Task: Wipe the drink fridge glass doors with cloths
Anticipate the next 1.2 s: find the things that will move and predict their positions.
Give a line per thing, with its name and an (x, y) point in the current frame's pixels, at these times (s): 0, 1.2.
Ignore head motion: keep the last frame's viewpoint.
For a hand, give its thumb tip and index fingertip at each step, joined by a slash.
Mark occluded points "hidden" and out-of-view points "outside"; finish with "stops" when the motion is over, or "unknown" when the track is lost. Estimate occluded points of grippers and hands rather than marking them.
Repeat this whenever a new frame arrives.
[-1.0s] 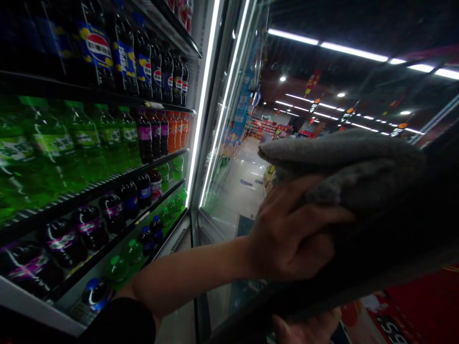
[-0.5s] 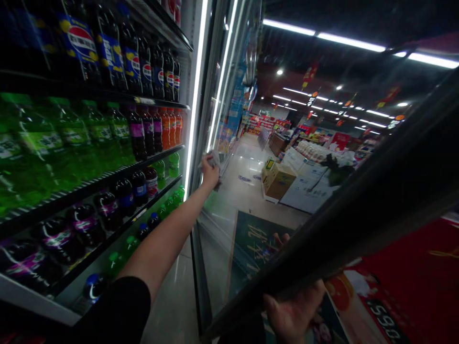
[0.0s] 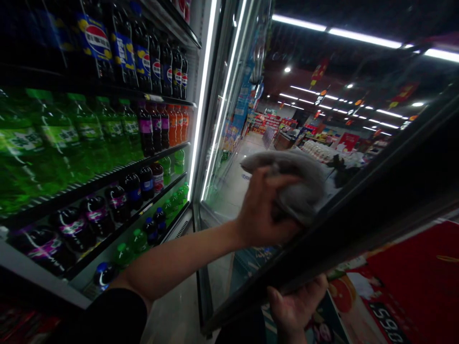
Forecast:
grey cleaning cloth: (293, 182) (296, 155)
left hand: (289, 207)/(287, 175) (286, 198)/(296, 158)

